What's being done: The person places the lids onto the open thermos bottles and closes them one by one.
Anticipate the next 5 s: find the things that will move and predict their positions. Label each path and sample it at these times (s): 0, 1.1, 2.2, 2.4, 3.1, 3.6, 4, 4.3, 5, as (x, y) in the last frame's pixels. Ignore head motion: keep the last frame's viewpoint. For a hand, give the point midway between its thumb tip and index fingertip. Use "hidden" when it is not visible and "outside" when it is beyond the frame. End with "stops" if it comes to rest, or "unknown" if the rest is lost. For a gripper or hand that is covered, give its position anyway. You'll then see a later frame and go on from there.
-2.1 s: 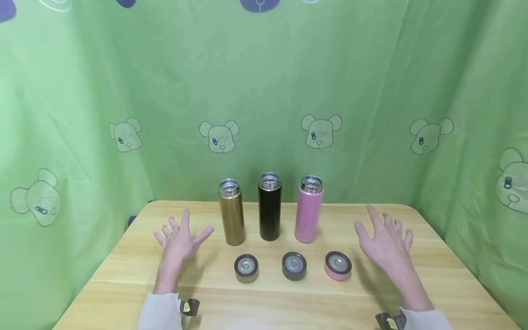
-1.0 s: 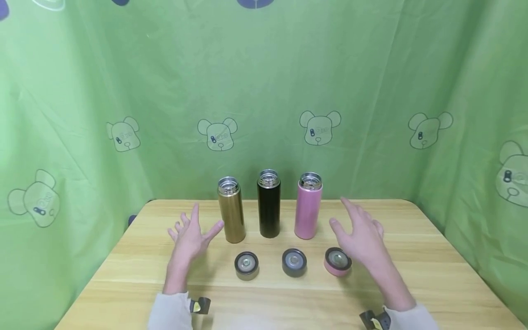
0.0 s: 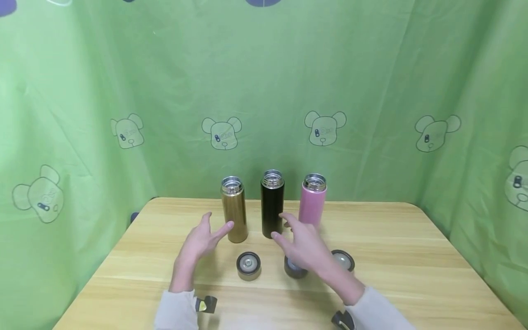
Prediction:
gold thermos lid: (248, 265) (248, 265) (247, 264) (248, 262) (263, 247) (284, 239) (293, 234) stops
left hand: (233, 216) (240, 232) (239, 226) (239, 225) (236, 219) (233, 217) (226, 211) (227, 208) (238, 209)
right hand: (290, 222) (259, 249) (258, 262) (259, 260) (271, 246) (290, 236) (299, 229) stops

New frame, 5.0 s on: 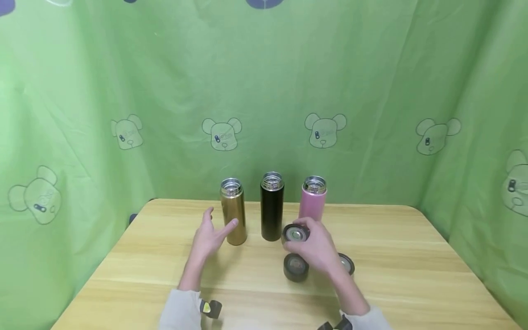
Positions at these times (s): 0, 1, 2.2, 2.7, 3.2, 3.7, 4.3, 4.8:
gold thermos bottle: (233, 213) (235, 213) (239, 223) (245, 232) (256, 240) (269, 253) (273, 258) (272, 257)
gold thermos lid: (295, 236) (296, 236) (303, 233) (304, 233) (306, 231) stops
left hand: (237, 211) (251, 203) (257, 216) (265, 224) (277, 233) (289, 247) (294, 254) (292, 255)
right hand: (303, 230) (304, 231) (309, 229) (310, 230) (312, 228) stops

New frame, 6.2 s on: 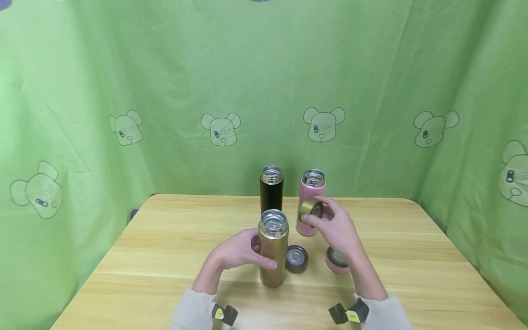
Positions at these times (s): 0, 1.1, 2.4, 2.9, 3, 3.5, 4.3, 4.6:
gold thermos lid: (311, 212) (309, 213) (282, 208) (276, 214) stops
right hand: (323, 205) (320, 206) (291, 204) (284, 212) stops

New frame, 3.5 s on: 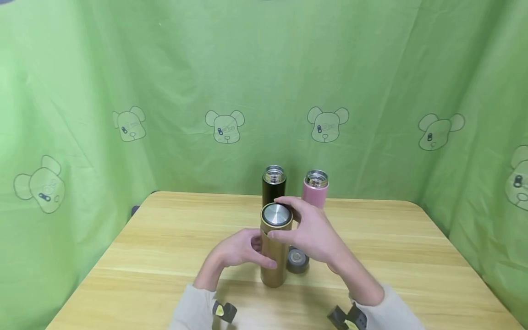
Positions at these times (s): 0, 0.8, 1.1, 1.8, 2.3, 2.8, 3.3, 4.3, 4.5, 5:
right hand: (286, 216) (284, 215) (284, 215) (285, 214) (286, 214) (285, 217) (286, 211) (288, 214) (287, 214) (289, 206)

